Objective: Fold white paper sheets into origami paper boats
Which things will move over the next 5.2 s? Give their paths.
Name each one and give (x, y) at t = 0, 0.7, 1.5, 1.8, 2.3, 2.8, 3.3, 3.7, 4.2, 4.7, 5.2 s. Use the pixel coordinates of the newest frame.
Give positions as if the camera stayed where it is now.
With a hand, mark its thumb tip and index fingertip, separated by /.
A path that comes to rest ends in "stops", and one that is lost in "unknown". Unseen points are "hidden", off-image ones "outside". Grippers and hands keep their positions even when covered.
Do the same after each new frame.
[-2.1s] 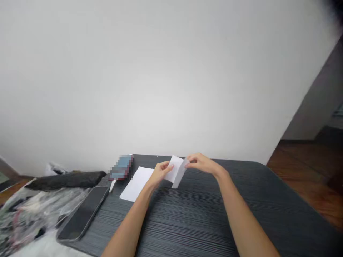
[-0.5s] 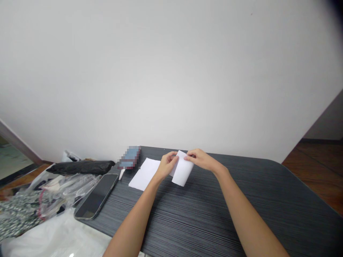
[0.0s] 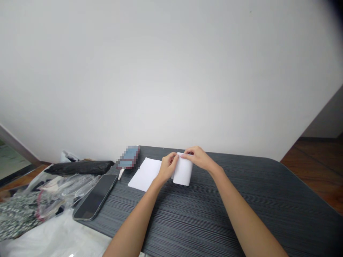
white paper sheet: (183, 170) (184, 171) (185, 169) (182, 165) (181, 163) (177, 159) (170, 154) (179, 156) (182, 171) (187, 168) (183, 163)
left hand: (179, 156)/(181, 159) (180, 158)/(182, 162) (178, 156)/(180, 161) (174, 153)/(176, 157) (172, 152)/(175, 156) (168, 149)/(170, 152) (160, 148)/(163, 151) (165, 150)/(166, 147) (180, 161)/(182, 164) (163, 150)/(165, 152) (177, 156)/(179, 158)
right hand: (181, 155)/(183, 160) (181, 156)/(183, 160) (181, 156)/(182, 155) (185, 152)/(185, 155) (184, 153)/(184, 156) (182, 158)/(185, 161) (184, 161)/(184, 164) (184, 159)/(187, 163) (183, 165)/(185, 167) (192, 164)/(195, 167) (193, 146)/(192, 151)

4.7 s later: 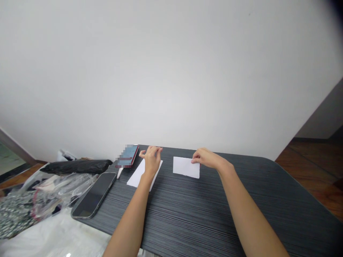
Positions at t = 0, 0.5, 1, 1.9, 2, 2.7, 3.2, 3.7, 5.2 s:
white paper sheet: (186, 167) (182, 162) (181, 155) (186, 156) (186, 156) (185, 159) (187, 158) (187, 159) (183, 164)
left hand: (163, 150)/(165, 151) (176, 155)/(179, 157) (175, 151)/(175, 153) (178, 153)/(183, 159) (178, 152)/(183, 160) (175, 154)/(176, 153) (181, 156)/(184, 163) (181, 156)/(184, 165) (183, 166)/(181, 175)
right hand: (191, 163)/(194, 166) (193, 146)/(192, 151) (185, 155)/(182, 154) (191, 155)/(183, 153) (191, 155)/(183, 153) (190, 157)/(182, 156) (193, 156)/(185, 156) (193, 157)/(186, 157) (185, 160)/(178, 156)

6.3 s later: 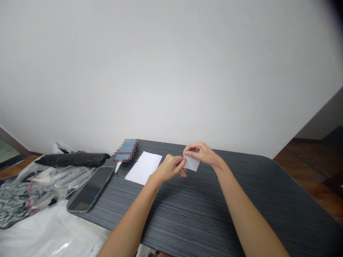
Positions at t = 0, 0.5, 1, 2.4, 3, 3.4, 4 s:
white paper sheet: (191, 163) (187, 164) (186, 158) (190, 159) (185, 147) stops
left hand: (187, 161)/(184, 171) (185, 155)/(183, 166) (178, 149)/(177, 162) (184, 159)/(185, 156) (178, 151)/(180, 146) (178, 152)/(179, 150) (180, 151)/(182, 151)
right hand: (185, 153)/(184, 156) (183, 158)/(183, 162) (190, 151)/(191, 158) (191, 151)/(187, 152) (188, 146)/(190, 149) (187, 146)/(188, 148) (184, 146)/(187, 149)

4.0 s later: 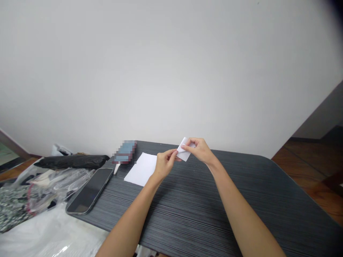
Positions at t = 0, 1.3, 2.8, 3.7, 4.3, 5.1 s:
white paper sheet: (183, 150) (185, 153) (189, 159) (187, 157) stops
left hand: (178, 152)/(181, 152) (177, 159)/(182, 154) (181, 155)/(182, 163) (178, 150)/(181, 159) (179, 154)/(181, 154) (178, 151)/(180, 154)
right hand: (182, 146)/(186, 149) (187, 154)/(180, 145) (188, 156)/(183, 158) (186, 153)/(183, 155) (188, 151)/(182, 150) (186, 150)/(179, 150)

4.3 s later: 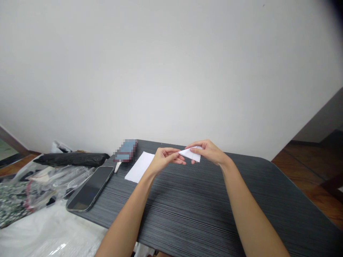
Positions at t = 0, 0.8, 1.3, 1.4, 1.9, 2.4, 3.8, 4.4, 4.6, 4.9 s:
white paper sheet: (191, 154) (189, 154) (189, 154) (190, 155) (191, 156) (191, 156) (189, 151) (184, 152) stops
left hand: (181, 153)/(183, 153) (180, 150)/(182, 154) (177, 147)/(180, 153) (178, 147)/(181, 153) (181, 152)/(183, 156) (182, 152)/(184, 156) (178, 151)/(182, 147) (178, 150)/(180, 146) (179, 150)/(179, 148) (180, 151)/(181, 149)
right hand: (190, 151)/(184, 150) (188, 150)/(181, 149) (190, 150)/(182, 151) (191, 151)/(183, 151) (193, 152)/(183, 155) (190, 153)/(184, 157) (190, 147)/(186, 151) stops

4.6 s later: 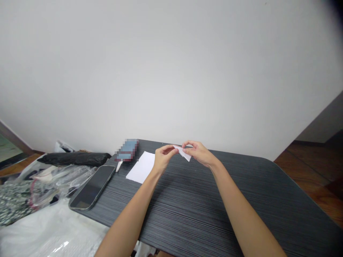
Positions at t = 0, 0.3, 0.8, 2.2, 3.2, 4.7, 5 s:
white paper sheet: (184, 153) (184, 154) (183, 155) (187, 165) (189, 166) stops
right hand: (183, 151)/(183, 149) (183, 152)/(184, 150) (182, 152)/(183, 153) (191, 175)/(186, 169) (193, 170)/(189, 171) (199, 166)/(195, 165) (200, 173)/(191, 171)

